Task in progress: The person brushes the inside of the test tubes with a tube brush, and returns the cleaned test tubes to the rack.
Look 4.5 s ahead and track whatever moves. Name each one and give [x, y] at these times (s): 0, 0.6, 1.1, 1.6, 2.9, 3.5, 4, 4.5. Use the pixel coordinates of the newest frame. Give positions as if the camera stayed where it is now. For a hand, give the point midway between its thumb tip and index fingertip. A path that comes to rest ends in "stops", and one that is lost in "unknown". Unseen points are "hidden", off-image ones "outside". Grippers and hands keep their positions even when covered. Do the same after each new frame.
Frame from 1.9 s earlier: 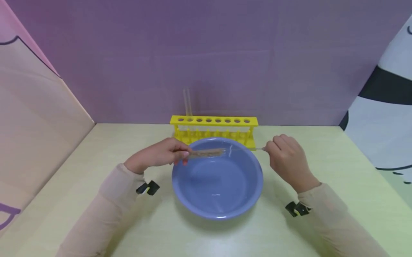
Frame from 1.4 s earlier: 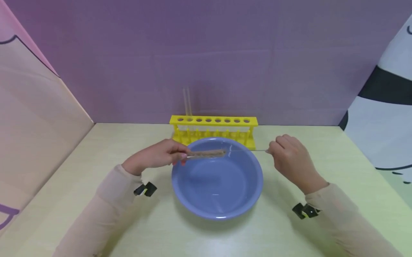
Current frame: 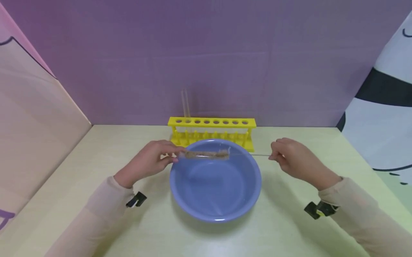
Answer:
clear glass test tube: [177, 153] [177, 151] [175, 151] [173, 152] [169, 157] [168, 160] stops
wire tube brush with brown bristles: [228, 154] [231, 155] [234, 154] [236, 155] [236, 155] [239, 158] [241, 160] [243, 160]
left hand: [183, 157] [182, 155] [180, 154] [178, 156] [173, 160] [174, 163] stops
right hand: [274, 159] [278, 161] [280, 161] [283, 161] [283, 159] [286, 161] [289, 161] [291, 162]

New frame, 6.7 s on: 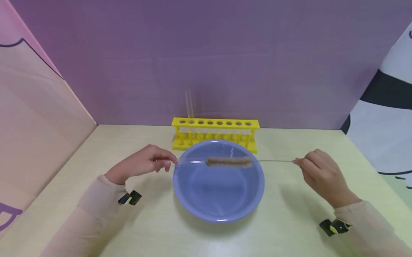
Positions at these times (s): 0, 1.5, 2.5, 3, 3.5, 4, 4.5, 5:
clear glass test tube: [169, 160] [170, 155] [172, 151] [172, 152] [174, 152] [176, 154] [176, 156] [176, 159]
wire tube brush with brown bristles: [251, 162] [242, 164] [238, 163] [237, 161] [234, 159] [231, 158] [227, 159] [223, 160]
left hand: [175, 163] [175, 157] [176, 152] [178, 152] [180, 154] [183, 156] [184, 158] [184, 161]
right hand: [298, 163] [287, 173] [289, 179] [285, 176] [281, 171] [277, 171] [274, 169] [270, 171]

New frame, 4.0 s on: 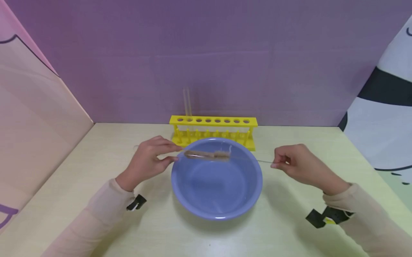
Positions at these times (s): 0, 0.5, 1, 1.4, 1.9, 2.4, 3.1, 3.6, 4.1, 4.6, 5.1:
clear glass test tube: [174, 152] [174, 154] [174, 157] [175, 159] [175, 160] [176, 161] [177, 163] [180, 162] [183, 162] [186, 161] [189, 161]
wire tube brush with brown bristles: [229, 156] [226, 157] [221, 158] [220, 160] [218, 162] [216, 163] [214, 165] [211, 165] [208, 164] stops
left hand: [181, 154] [182, 157] [182, 159] [183, 161] [184, 164] [185, 165] [186, 168] [188, 168] [192, 167] [196, 165] [198, 165]
right hand: [275, 168] [272, 166] [268, 168] [266, 169] [263, 169] [262, 167] [260, 169] [256, 171] [254, 171] [253, 171] [250, 170]

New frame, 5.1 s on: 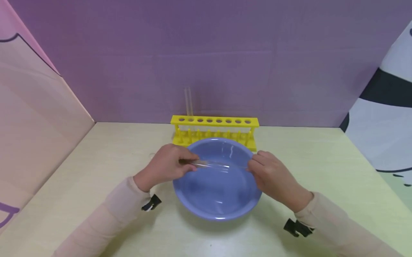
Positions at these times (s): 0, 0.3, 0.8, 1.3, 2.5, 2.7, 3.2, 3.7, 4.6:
wire tube brush with brown bristles: [207, 164] [205, 164] [204, 162] [201, 162] [202, 159] [202, 159] [204, 159] [207, 159] [222, 159]
left hand: [199, 165] [200, 165] [204, 164] [205, 164] [208, 161] [207, 161] [206, 162] [205, 163] [193, 163]
right hand: [252, 171] [250, 170] [248, 170] [244, 169] [245, 165] [246, 164] [250, 163] [254, 163] [270, 162]

